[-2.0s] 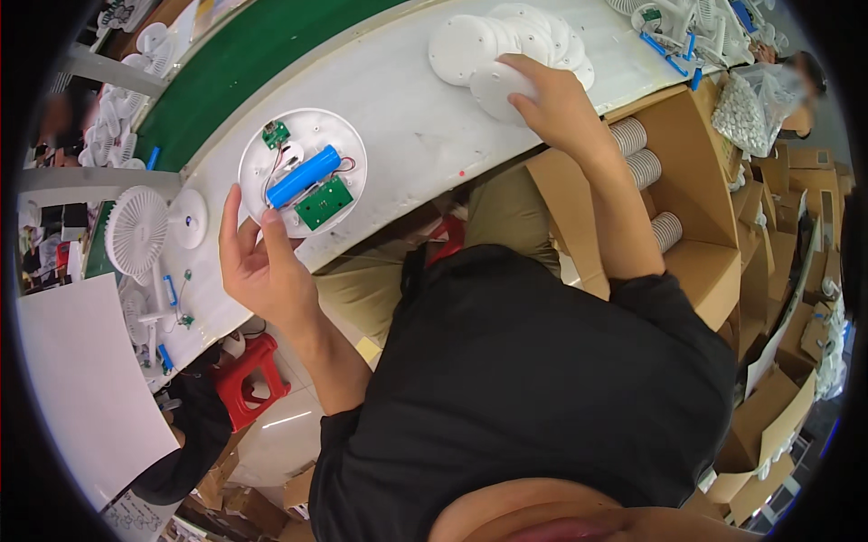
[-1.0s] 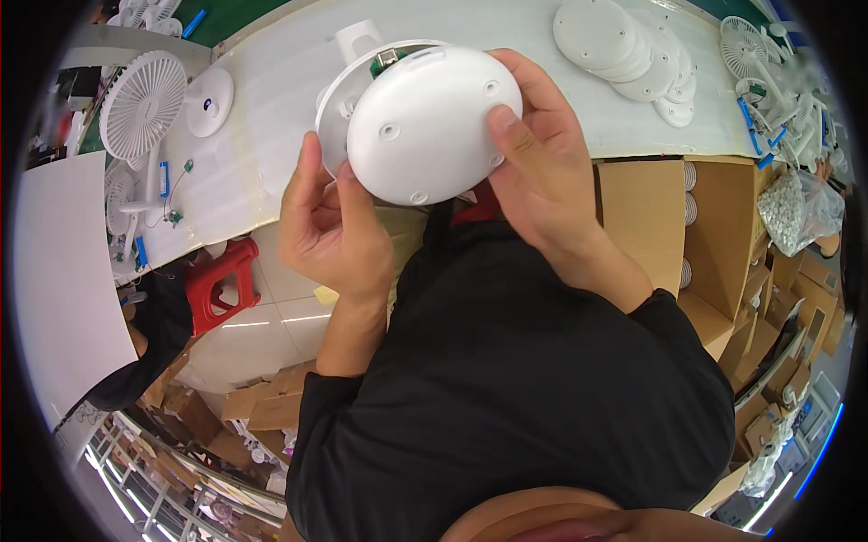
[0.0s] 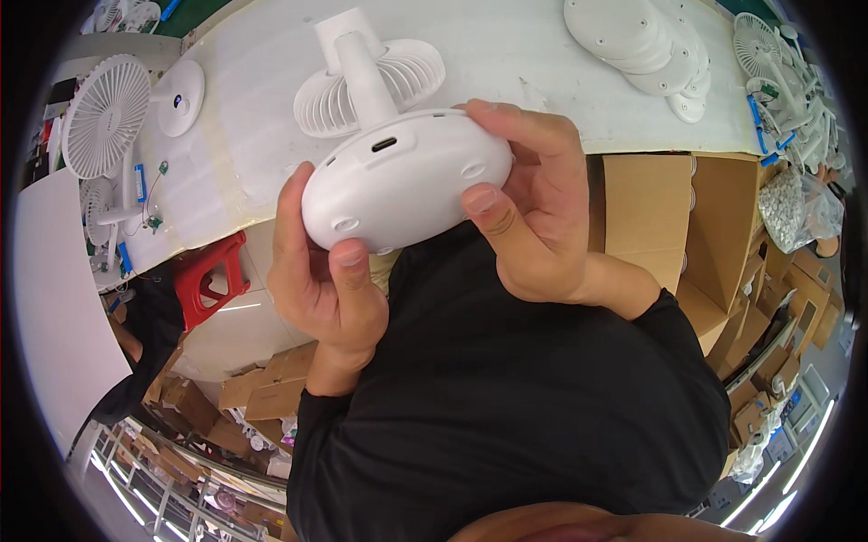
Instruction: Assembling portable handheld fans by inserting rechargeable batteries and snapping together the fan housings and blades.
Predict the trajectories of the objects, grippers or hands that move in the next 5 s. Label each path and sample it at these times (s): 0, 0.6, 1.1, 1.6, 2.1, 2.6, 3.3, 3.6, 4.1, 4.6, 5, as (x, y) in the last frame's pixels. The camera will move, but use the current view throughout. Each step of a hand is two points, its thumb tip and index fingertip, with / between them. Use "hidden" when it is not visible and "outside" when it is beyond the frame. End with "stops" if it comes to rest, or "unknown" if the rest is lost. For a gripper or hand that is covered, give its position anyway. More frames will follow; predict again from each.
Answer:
white portable fan: (384, 122) (401, 104) (525, 134) (529, 400) (560, 420) (608, 424) (581, 484) (521, 495) (335, 467) hidden outside
white round base cover: (406, 182) (426, 180) (424, 228) (371, 386) (402, 423) (380, 419) (393, 434) (392, 421) (296, 453) hidden outside
left hand: (344, 239)/(294, 163) (364, 220)/(320, 153) (231, 164)/(331, 178) (249, 520)/(346, 428) (236, 374)/(359, 326) (198, 384)/(324, 354) (262, 443)/(372, 375) (265, 428)/(363, 345) (238, 255)/(280, 215) (376, 44)/(387, 38) outside
right hand: (466, 197)/(467, 111) (438, 183)/(416, 102) (477, 263)/(463, 179) (407, 410)/(297, 227) (429, 394)/(356, 178) (427, 416)/(369, 157) (425, 424)/(351, 221) (408, 381)/(397, 243) (386, 306)/(296, 244) unknown

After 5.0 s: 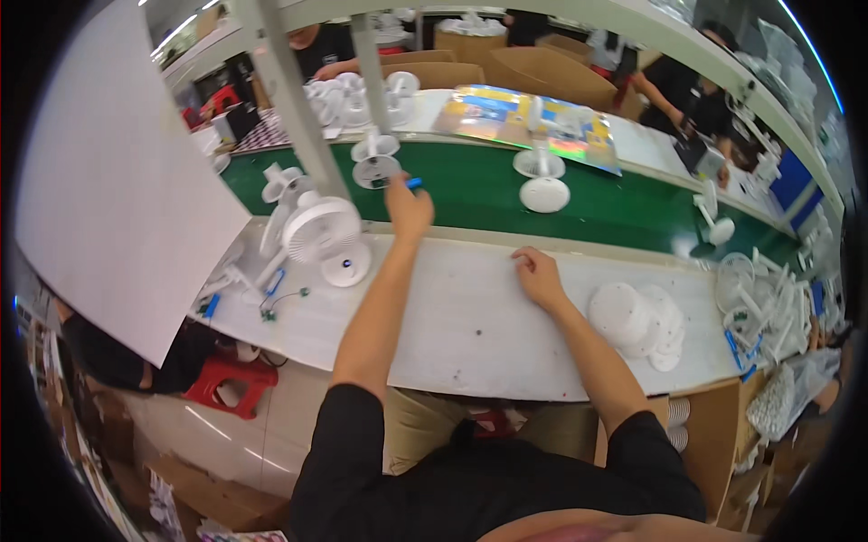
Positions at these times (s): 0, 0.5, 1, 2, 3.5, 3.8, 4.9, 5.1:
white portable fan: (376, 161) (427, 130) (554, 220) (544, 335) (548, 310) (546, 311) (536, 299) (537, 302)
blue cylindrical battery: (414, 183) (414, 183) (457, 242) (539, 374) (557, 327) (555, 323) (544, 292) (550, 294)
left hand: (413, 194)/(406, 182) (370, 146)/(364, 140) (405, 206)/(406, 190) (502, 309)/(506, 292) (530, 341)/(533, 319) (522, 332)/(519, 317) (515, 292)/(506, 281) (503, 290)/(499, 282)
right hand: (520, 266)/(513, 259) (493, 247)/(492, 245) (505, 231)/(505, 213) (556, 320)/(537, 296) (561, 320)/(569, 297) (574, 322)/(571, 301) (551, 311)/(557, 289) (559, 313)/(566, 292)

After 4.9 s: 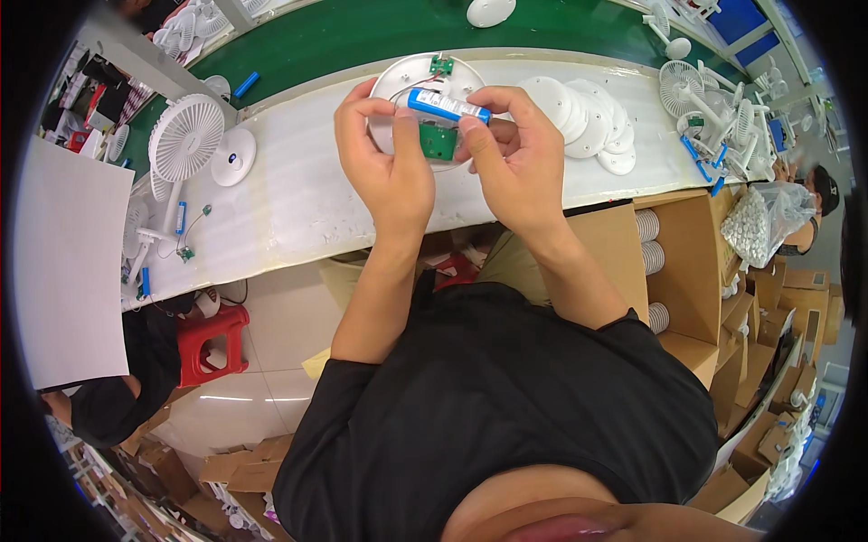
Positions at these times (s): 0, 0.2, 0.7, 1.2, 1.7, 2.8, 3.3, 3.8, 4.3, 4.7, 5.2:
white portable fan: (429, 108) (434, 115) (441, 117) (436, 120) (428, 113) (414, 136) (421, 123) (419, 122) (438, 166) (393, 123) (456, 160)
blue cylindrical battery: (449, 107) (458, 108) (445, 115) (435, 123) (433, 118) (412, 155) hidden hidden hidden hidden hidden
white round base cover: (542, 104) (542, 104) (542, 104) (542, 104) (542, 104) (491, 153) (453, 168) (441, 162) (453, 199) (412, 165) (392, 231)
left hand: (417, 120)/(402, 109) (399, 120)/(392, 113) (400, 117)/(404, 105) (402, 130)/(401, 115) (405, 137)/(399, 116) (388, 167)/(363, 128) (401, 199)/(372, 153) (408, 221)/(363, 167) (434, 232)/(397, 190) (383, 200)/(365, 165) (280, 173)/(344, 178)
right hand: (467, 131)/(469, 103) (478, 130)/(482, 104) (473, 124)/(471, 113) (466, 123)/(467, 112) (473, 133)/(462, 103) (522, 167)/(530, 104) (483, 182)/(478, 116) (464, 190)/(462, 111) (474, 217)/(462, 155) (434, 189)/(412, 128) (435, 250)/(403, 185)

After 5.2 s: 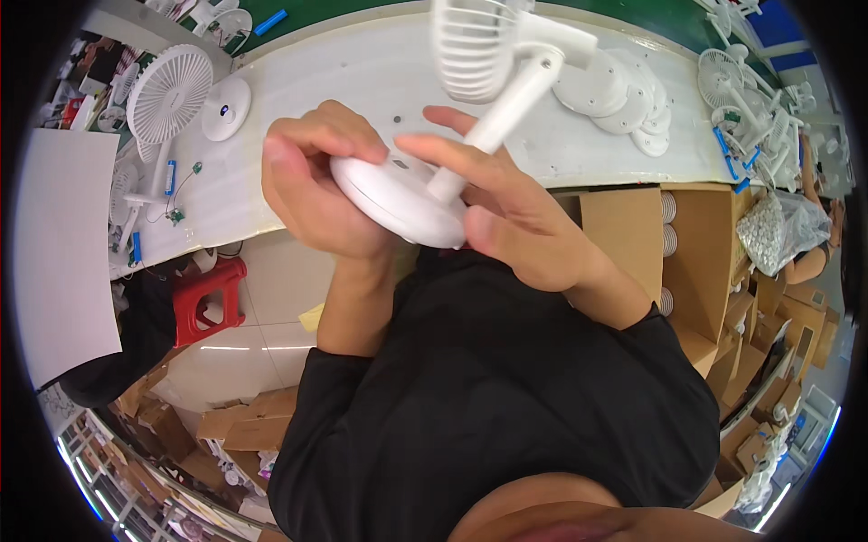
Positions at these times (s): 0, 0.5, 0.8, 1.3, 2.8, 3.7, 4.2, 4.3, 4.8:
white portable fan: (475, 129) (636, 253) (615, 239) (598, 211) (534, 257) (333, 403) outside outside outside
white round base cover: (396, 213) (412, 228) (443, 259) (482, 268) (416, 364) (275, 386) (476, 10) outside outside
white portable fan: (226, 26) (226, 26) (226, 26) (226, 26) (226, 26) (226, 26) (226, 26) (226, 26) (251, 4)
left hand: (261, 145)/(337, 147) (322, 175)/(388, 167) (344, 147)/(399, 170) (374, 169)/(420, 200) (339, 303)/(428, 209) (334, 214)/(381, 175) (391, 74)/(393, 57) (363, 99)/(365, 86) (241, 35)/(240, 31)
right hand: (445, 234)/(410, 155) (439, 257)/(390, 144) (439, 262)/(402, 153) (446, 273)/(404, 145) (439, 336)/(404, 136) (417, 330)/(392, 268) (481, 36)/outside (473, 9)/outside (444, 139)/(428, 121)

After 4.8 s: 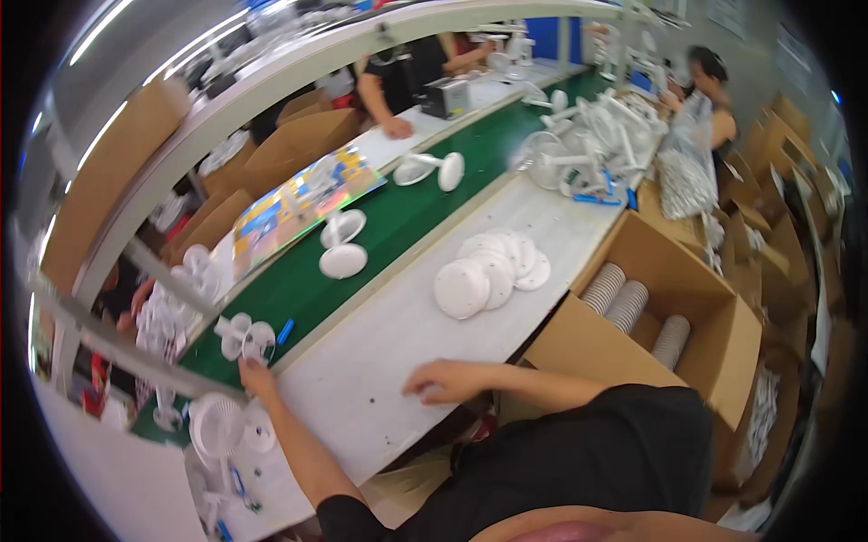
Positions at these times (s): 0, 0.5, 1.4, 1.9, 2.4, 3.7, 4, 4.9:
white portable fan: (248, 339) (344, 370) (368, 447) (384, 426) (377, 429) (374, 431) (392, 386) (354, 385)
blue cylindrical battery: (285, 332) (400, 370) hidden hidden (437, 429) (431, 430) (442, 388) (413, 405)
left hand: (252, 362)/(250, 359) (330, 393)/(337, 393) (425, 423)/(401, 402) (411, 423)/(400, 419) (388, 404)/(383, 399) (386, 410)/(377, 404) (387, 383)/(383, 376) (351, 401)/(344, 398)
right hand: (426, 396)/(410, 390) (459, 416)/(442, 406) (436, 422)/(420, 368) (432, 421)/(399, 365) (416, 392)/(398, 382) (394, 388)/(383, 390) (401, 350)/(387, 349) (418, 410)/(402, 401)

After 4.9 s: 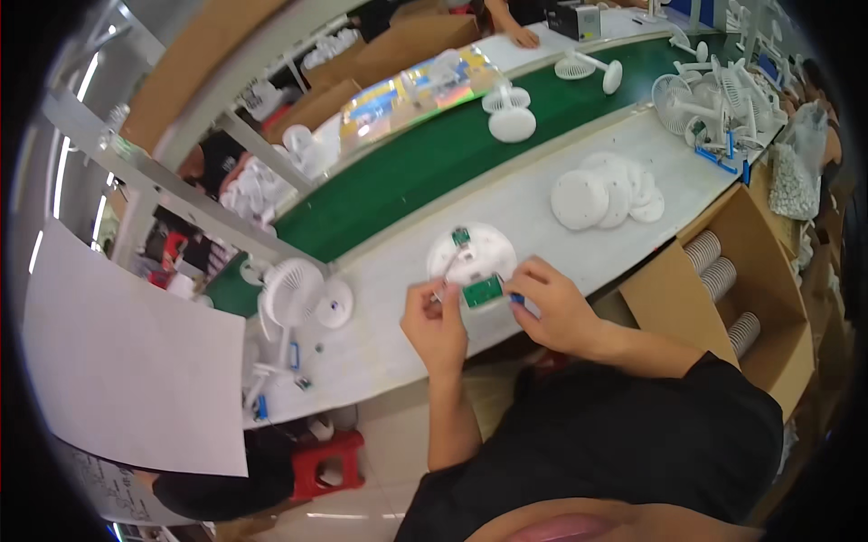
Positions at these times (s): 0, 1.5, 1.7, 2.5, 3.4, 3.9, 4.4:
white portable fan: (471, 264) (453, 269) (441, 265) (443, 279) (468, 296) (429, 299) (432, 299)
blue cylindrical battery: (518, 298) (454, 272) (440, 268) (442, 281) (471, 299) (426, 304) (426, 304)
white round base cover: (578, 199) (578, 199) (578, 199) (564, 221) (540, 292) (550, 245) (542, 274)
left hand: (442, 295)/(434, 291) (436, 294)/(424, 288) (427, 288)/(415, 281) (417, 299)/(404, 283) (442, 320)/(418, 300) (403, 326)/(379, 310) (400, 327)/(377, 311)
right hand: (507, 314)/(496, 300) (483, 272)/(470, 260) (476, 269)/(461, 255) (568, 225)/(551, 200) (561, 287)/(557, 245) (563, 251)/(567, 205) (566, 288)/(562, 281)

